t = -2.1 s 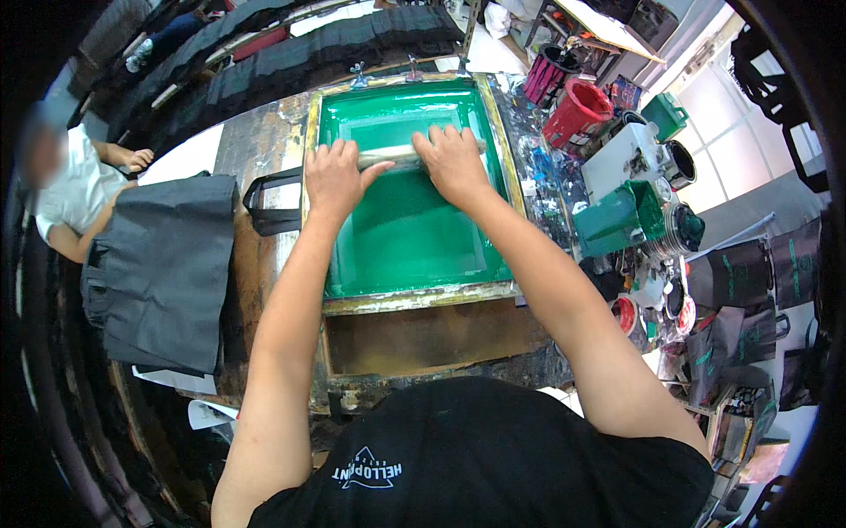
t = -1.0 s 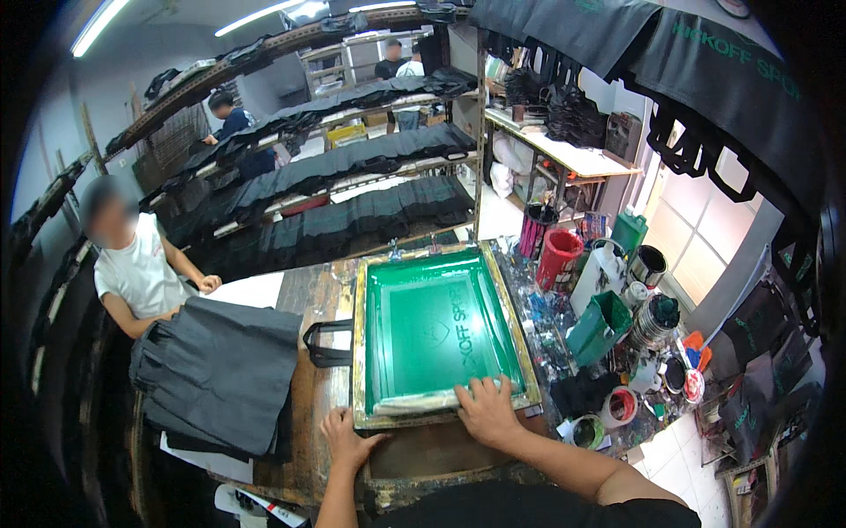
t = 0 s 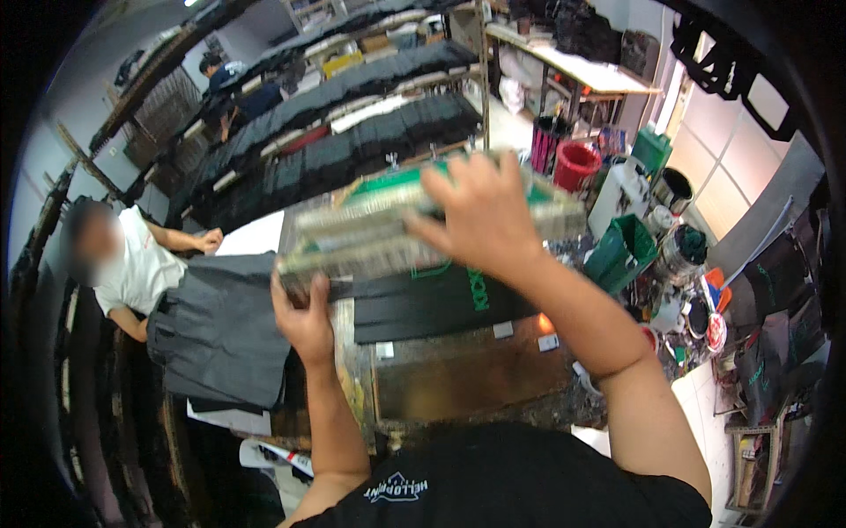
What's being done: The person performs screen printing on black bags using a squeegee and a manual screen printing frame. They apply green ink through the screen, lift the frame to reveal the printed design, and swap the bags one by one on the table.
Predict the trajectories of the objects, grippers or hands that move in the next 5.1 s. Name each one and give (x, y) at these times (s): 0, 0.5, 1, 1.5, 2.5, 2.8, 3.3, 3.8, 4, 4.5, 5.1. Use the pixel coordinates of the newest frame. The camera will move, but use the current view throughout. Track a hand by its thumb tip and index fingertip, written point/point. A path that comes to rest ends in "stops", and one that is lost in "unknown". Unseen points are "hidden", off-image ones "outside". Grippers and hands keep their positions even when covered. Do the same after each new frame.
wooden squeegee: (403, 211) (368, 122) (368, 109) (368, 118) (365, 114) (369, 113) (367, 112) (365, 121) stops
screen printing frame with green ink: (430, 218) (391, 157) (389, 153) (394, 157) (395, 156) (399, 155) stops
black tote bag: (443, 301) (437, 264) (431, 253) (266, 296) (123, 215) (123, 215) (123, 215) (123, 215) (123, 215) hidden hidden
black tote bag: (222, 327) (222, 327) (222, 327) (222, 327) (230, 327) (231, 321) (238, 302) (393, 280) (397, 282) (437, 244) (438, 254)
left hand: (322, 280)/(287, 260) (384, 333)/(352, 336) (332, 255)/(323, 253) (180, 292)/(182, 296) (274, 383)/(247, 360) (256, 367)/(245, 355) (249, 331)/(244, 317) (481, 337)/(461, 298) (456, 368)/(435, 321) (493, 338)/(476, 296) (493, 353)/(474, 308)
right hand: (413, 223)/(436, 186) (378, 119)/(411, 94) (377, 110)/(416, 94) (389, 113)/(422, 95) (392, 111)/(421, 87) (390, 110)/(421, 89) (379, 108)/(416, 91) (379, 116)/(414, 94) stops

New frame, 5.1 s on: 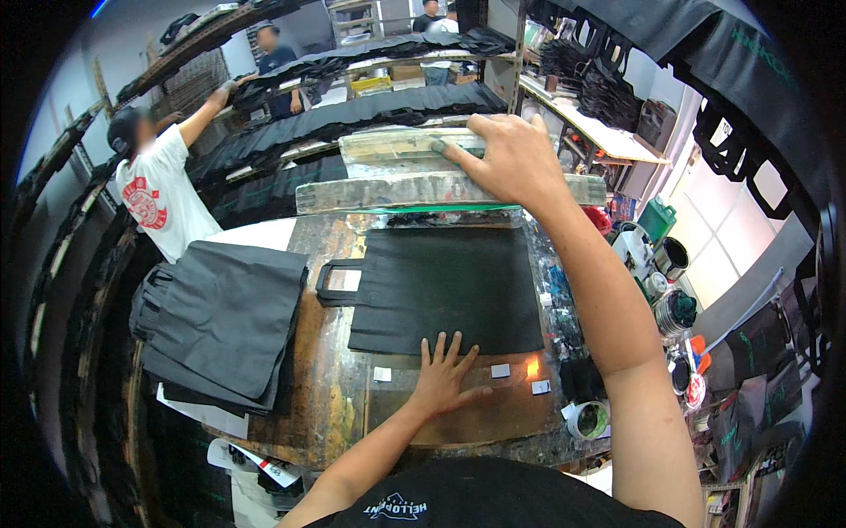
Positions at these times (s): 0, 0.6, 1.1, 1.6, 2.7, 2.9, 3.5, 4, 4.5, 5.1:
wooden squeegee: (430, 149) (435, 140) (434, 141) (402, 159) (442, 301) (444, 321) (446, 345) (440, 265) (433, 221) (431, 225)
screen printing frame with green ink: (443, 193) (444, 187) (450, 188) (437, 192) (443, 270) (447, 281) (450, 293) (449, 302) (448, 299) (448, 293)
black tote bag: (446, 290) (445, 295) (452, 306) (451, 307) (336, 295) stops
left hand: (487, 391)/(474, 346) (483, 396)/(472, 350) (488, 411)/(476, 364) (497, 409)/(483, 364) (384, 347)/(358, 315) (397, 382)/(356, 347) (398, 393)/(354, 356) (396, 400)/(351, 362) (393, 401)/(353, 366) (406, 313)/(382, 273)
right hand: (447, 149)/(476, 135) (438, 138)/(466, 116) (434, 125)/(472, 121) (436, 134)/(470, 116) (474, 316)/(482, 281) (485, 337)/(479, 305) (487, 358)/(481, 325) (473, 276)/(466, 249) (459, 229)/(454, 204) (463, 224)/(453, 208)

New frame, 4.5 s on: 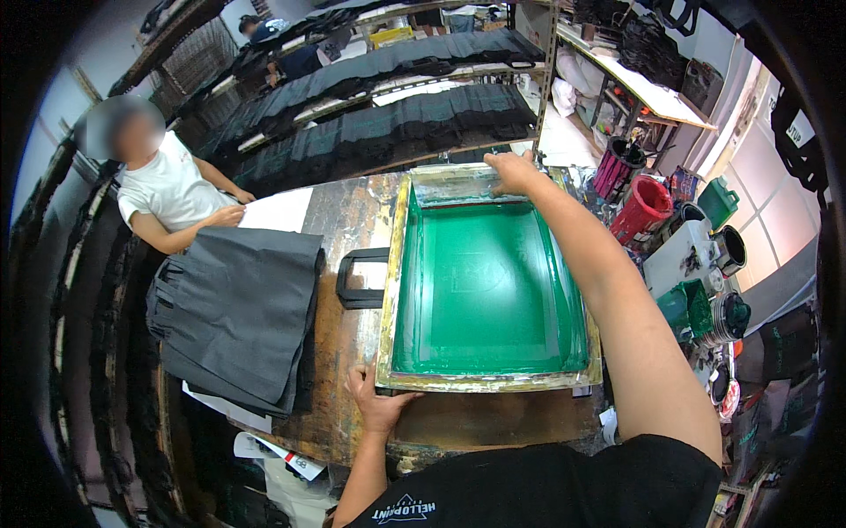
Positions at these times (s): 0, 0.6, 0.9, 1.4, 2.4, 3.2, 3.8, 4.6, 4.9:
wooden squeegee: (465, 185) (463, 191) (467, 181) (469, 193) (487, 344) (483, 360) (484, 365) (482, 231) (470, 196)
screen printing frame with green ink: (484, 277) (485, 277) (485, 277) (485, 277) (485, 277) (485, 277) (488, 282) (488, 251) (480, 213)
left hand: (422, 394)/(378, 357) (436, 308)/(406, 259) (471, 193)/(442, 170) (472, 204)/(436, 194) (488, 356)/(449, 346) (443, 389)/(406, 351) (414, 391)/(383, 360) (349, 278)/(327, 257) (370, 309)/(332, 278)
right hand: (496, 195)/(489, 164) (501, 189)/(488, 170) (498, 192)/(488, 170) (500, 207)/(489, 184) (525, 344)/(519, 334) (510, 378)/(511, 352) (510, 384)/(511, 358) (489, 236)/(537, 201) (479, 180)/(542, 168)

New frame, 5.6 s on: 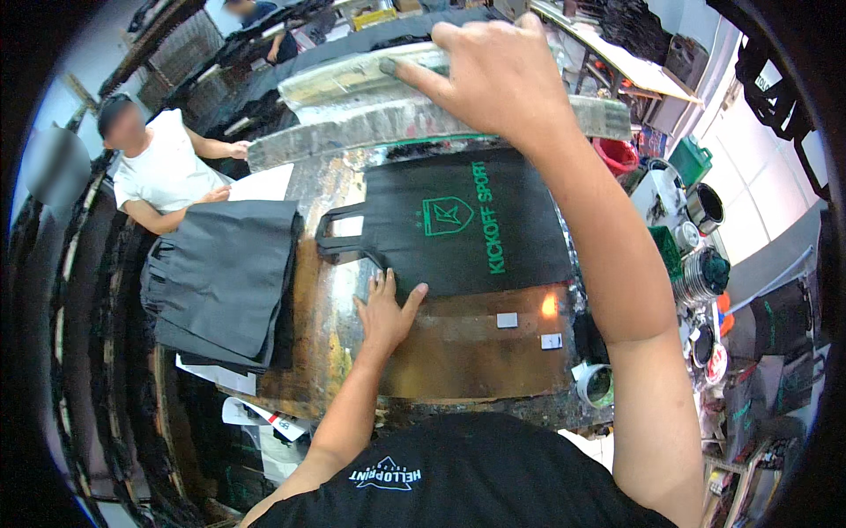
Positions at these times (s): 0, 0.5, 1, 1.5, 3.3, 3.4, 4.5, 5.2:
wooden squeegee: (403, 77) (390, 81) (386, 70) (387, 74) (384, 110) (383, 109) (453, 258) (444, 203)
screen printing frame with green ink: (430, 129) (421, 125) (419, 121) (420, 125) (431, 142) (431, 142) (454, 229) (459, 244)
black tote bag: (460, 222) (342, 246) (279, 253) (218, 133) hidden hidden hidden hidden
black tote bag: (222, 281) (222, 281) (222, 281) (218, 288) (457, 247) (457, 246) (332, 240) (332, 240)
left hand: (420, 288)/(383, 269) (237, 235)/(232, 210) (200, 271)/(191, 255) (243, 339)/(219, 316) (522, 357)/(513, 300) (522, 358)/(512, 301) (395, 338)/(351, 304) (394, 354)/(349, 316)
right hand: (400, 71)/(449, 50) (403, 67)/(450, 48) (408, 62)/(460, 48) (416, 63)/(460, 41) (373, 58)/(450, 53) (373, 58)/(451, 54) (494, 278)/(489, 240) (480, 217)/(470, 181)

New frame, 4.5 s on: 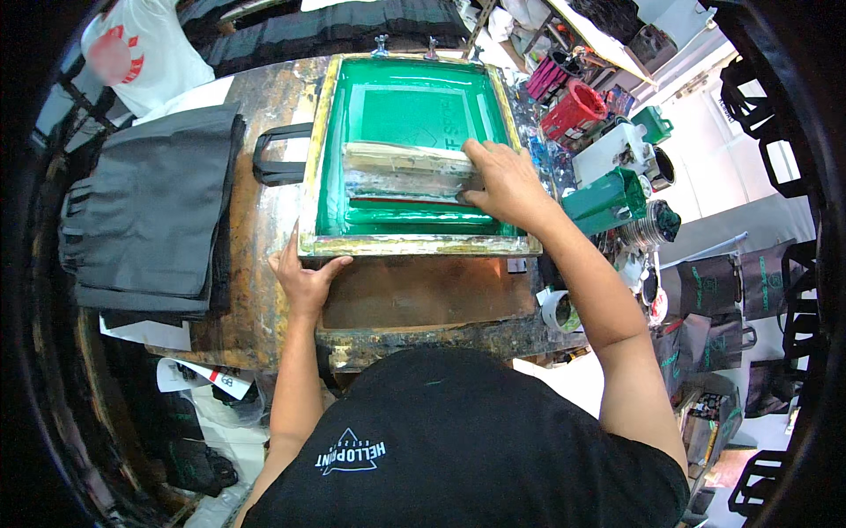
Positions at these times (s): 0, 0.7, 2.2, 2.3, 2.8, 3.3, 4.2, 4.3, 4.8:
wooden squeegee: (426, 172) (409, 119) (409, 68) (410, 72) (411, 119) (421, 211) (423, 242) (425, 237) (458, 51)
screen printing frame with green ink: (415, 148) (413, 168) (420, 159) (420, 159) (420, 159) (420, 159) (416, 163) (419, 163) (429, 109)
left hand: (349, 262)/(297, 224) (347, 281)/(296, 238) (406, 71)/(375, 60) (405, 73)/(375, 64) (405, 124)/(370, 115) (410, 222)/(371, 211) (338, 279)/(295, 245) (335, 277)/(288, 245) (301, 137)/(241, 113)
right hand: (468, 196)/(469, 156) (445, 138)/(442, 101) (442, 76)/(434, 59) (440, 79)/(435, 60) (446, 131)/(443, 110) (460, 222)/(455, 202) (459, 263)/(443, 232) (463, 256)/(446, 224) (470, 45)/(508, 34)

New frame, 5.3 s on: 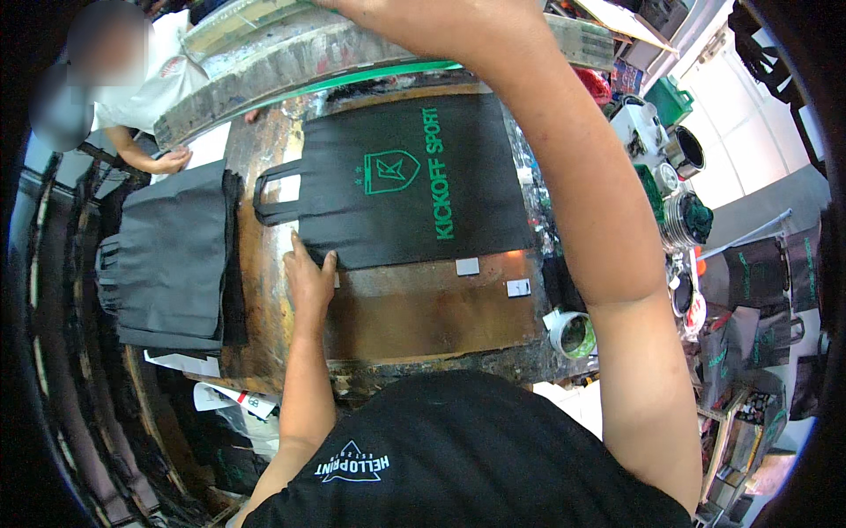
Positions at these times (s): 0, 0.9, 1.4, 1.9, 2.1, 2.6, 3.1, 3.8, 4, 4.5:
wooden squeegee: (311, 20) (312, 8) (324, 2) (322, 5) (322, 1) (320, 5) (323, 1) (321, 16) (322, 19) (284, 39)
black tote bag: (410, 182) (236, 225) (86, 147) (86, 147) (86, 147) (86, 147) (86, 147) hidden hidden hidden
black tote bag: (169, 260) (169, 260) (168, 275) (167, 263) (157, 251) (167, 254) (148, 251) (382, 178) (403, 178) (405, 186)
left hand: (329, 255)/(291, 232) (125, 249)/(120, 229) (216, 321)/(188, 300) (191, 304)/(184, 298) (165, 290)/(164, 287) (179, 290)/(184, 294) (143, 263)/(145, 250) (469, 272)/(455, 214) (488, 277)/(478, 218) (500, 290)/(485, 229)

